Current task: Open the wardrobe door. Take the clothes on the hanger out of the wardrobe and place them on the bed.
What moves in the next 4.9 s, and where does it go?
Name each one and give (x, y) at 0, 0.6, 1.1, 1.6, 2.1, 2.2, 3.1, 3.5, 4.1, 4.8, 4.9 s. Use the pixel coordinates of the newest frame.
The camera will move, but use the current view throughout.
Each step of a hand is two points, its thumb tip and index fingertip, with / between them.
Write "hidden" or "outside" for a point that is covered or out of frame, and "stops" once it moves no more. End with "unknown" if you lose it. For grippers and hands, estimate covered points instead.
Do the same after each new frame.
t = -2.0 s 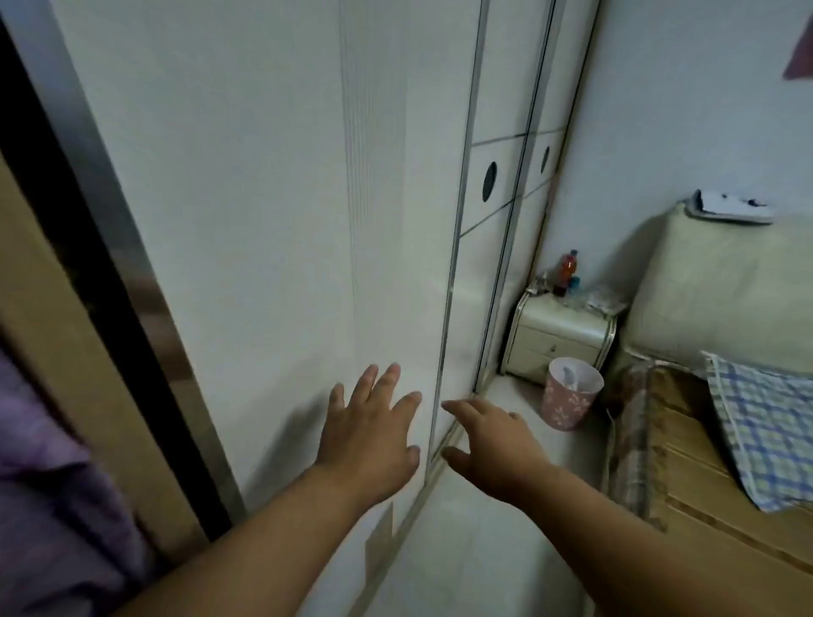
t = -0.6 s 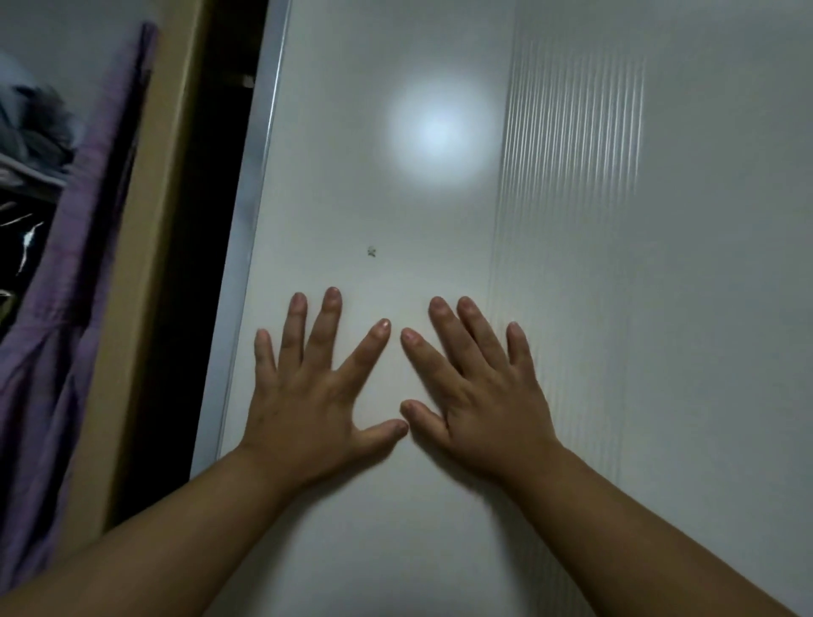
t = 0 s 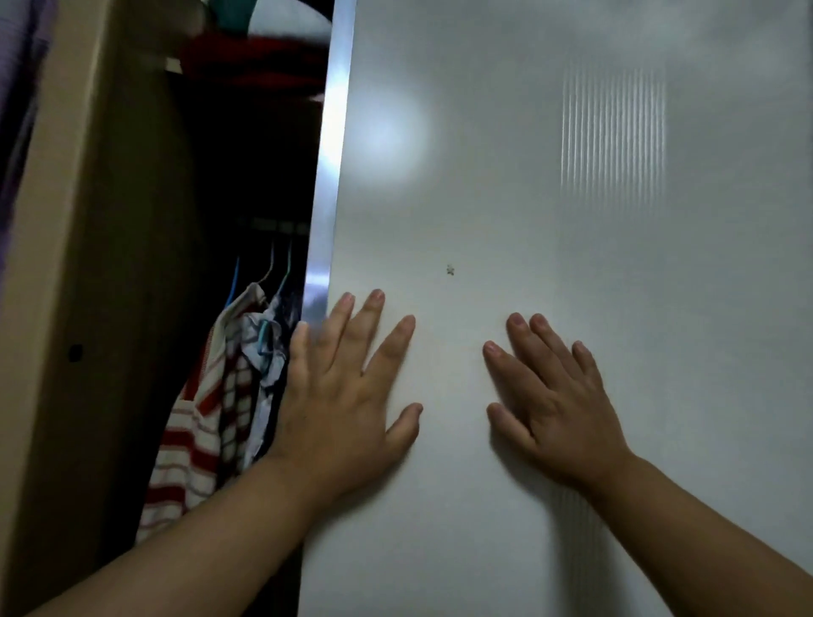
white sliding wardrobe door: (559, 305) (646, 314) (744, 339) outside outside outside stops
black-and-white checkered garment on blue hanger: hidden hidden hidden hidden hidden hidden hidden (102, 421) (211, 419) (201, 409) (193, 423)
left hand: (417, 405)/(401, 318) (468, 392)/(447, 301) (605, 405)/(567, 315) (707, 414)/(665, 331) (723, 437)/(686, 346) (699, 451)/(658, 353) (28, 506)/(111, 390) (107, 292)/(94, 182) (137, 268)/(152, 197) (139, 267)/(154, 198) (142, 275)/(152, 199)
right hand: (491, 400)/(488, 338) (525, 345)/(547, 280) (572, 310)/(599, 263) (666, 326)/(691, 278) (676, 340)/(708, 288) (670, 358)/(692, 305) (142, 426)/(183, 345) (169, 340)/(205, 284) (250, 316)/(266, 311) (277, 267)/(287, 281) (289, 268)/(296, 275)

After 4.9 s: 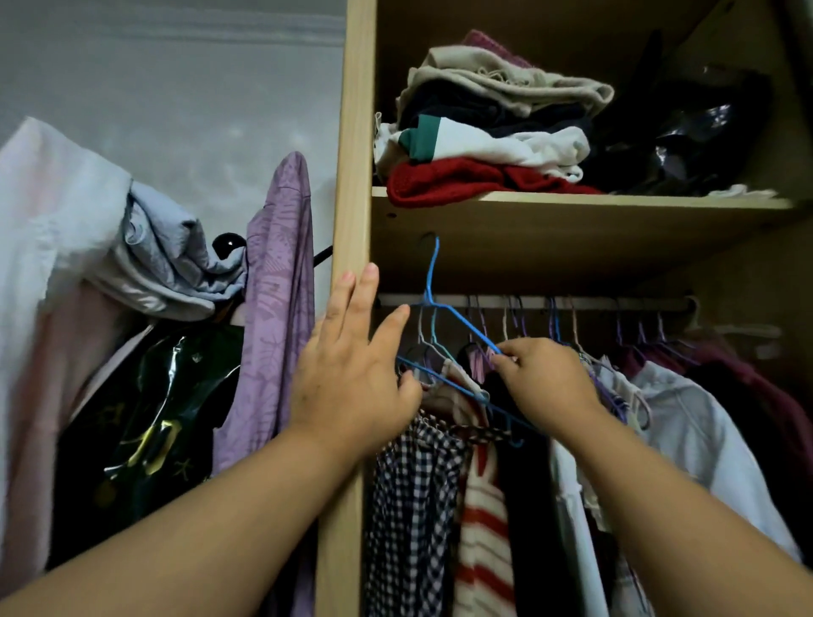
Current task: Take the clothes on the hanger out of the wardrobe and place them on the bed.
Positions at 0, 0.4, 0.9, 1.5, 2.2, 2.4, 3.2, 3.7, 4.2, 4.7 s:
black-and-white checkered garment on blue hanger: (417, 502) outside hidden hidden hidden hidden hidden hidden hidden hidden
left hand: (407, 376)/(396, 309) (502, 431)/(484, 330) outside unknown
right hand: (493, 352)/(491, 355) (783, 445)/(755, 435) unknown

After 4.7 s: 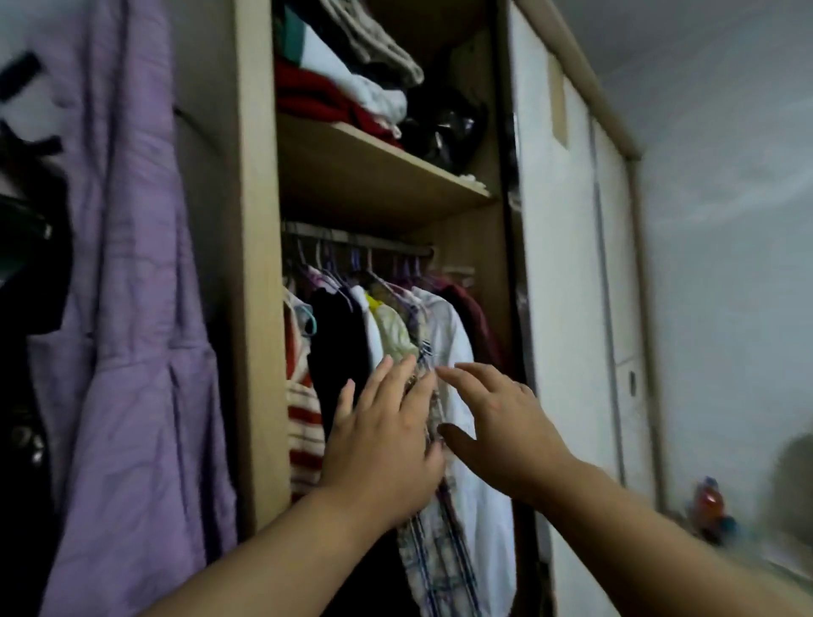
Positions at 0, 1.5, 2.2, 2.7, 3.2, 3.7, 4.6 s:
red-and-cream striped shirt on white hanger: (302, 426) (277, 386) (305, 364) (448, 422) (700, 582) outside hidden
left hand: (448, 426)/(435, 351) (306, 271)/(302, 234) (299, 277)/(299, 238) (382, 314)/(369, 265) (545, 435)/(547, 443) outside unknown
right hand: (435, 423)/(431, 358) (300, 274)/(292, 263) (344, 245)/(332, 245) (517, 314)/(507, 310) (783, 479)/(765, 471) outside unknown

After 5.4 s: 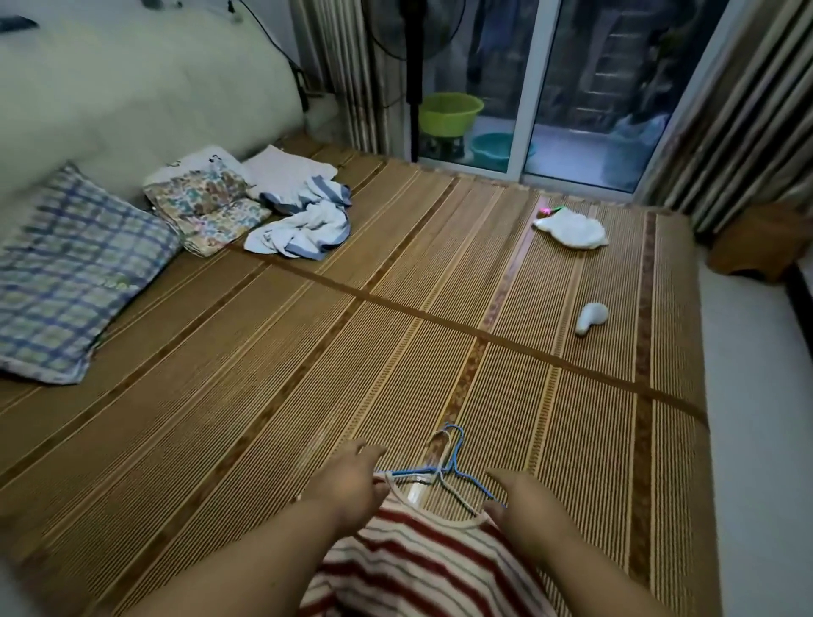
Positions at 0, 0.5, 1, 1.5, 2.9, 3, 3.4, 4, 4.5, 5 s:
red-and-cream striped shirt on white hanger: (419, 566) (420, 526) stops
left hand: (390, 480)/(385, 437) (115, 441)/(113, 329) unknown
right hand: (481, 497)/(484, 462) (163, 408)/(155, 351) unknown

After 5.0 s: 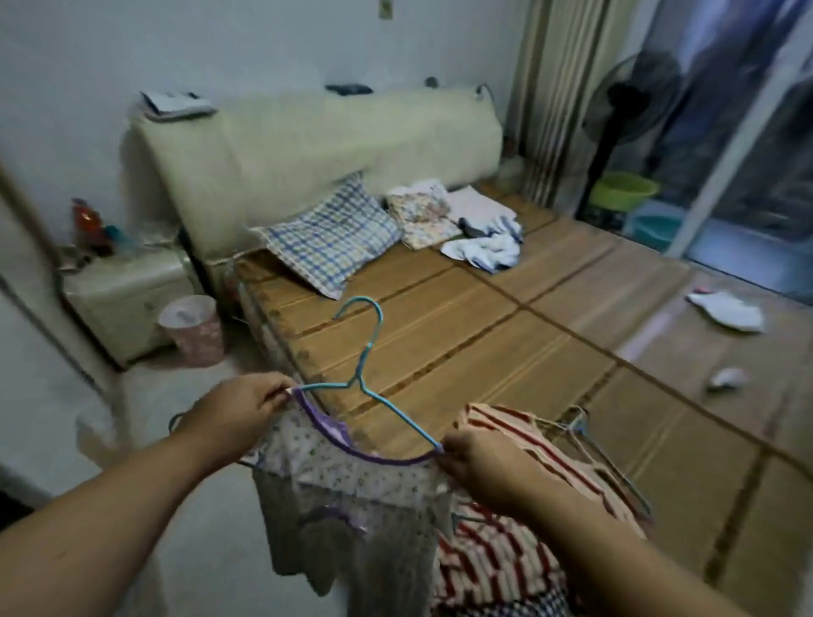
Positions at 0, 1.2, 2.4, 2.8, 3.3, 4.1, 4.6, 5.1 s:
white floral dress with purple bow on teal hanger: (356, 522) (530, 486) hidden hidden hidden hidden hidden hidden
left hand: (289, 394)/(303, 400) (537, 391)/(535, 380) outside unknown
right hand: (435, 448)/(440, 454) (600, 435)/(601, 424) outside unknown

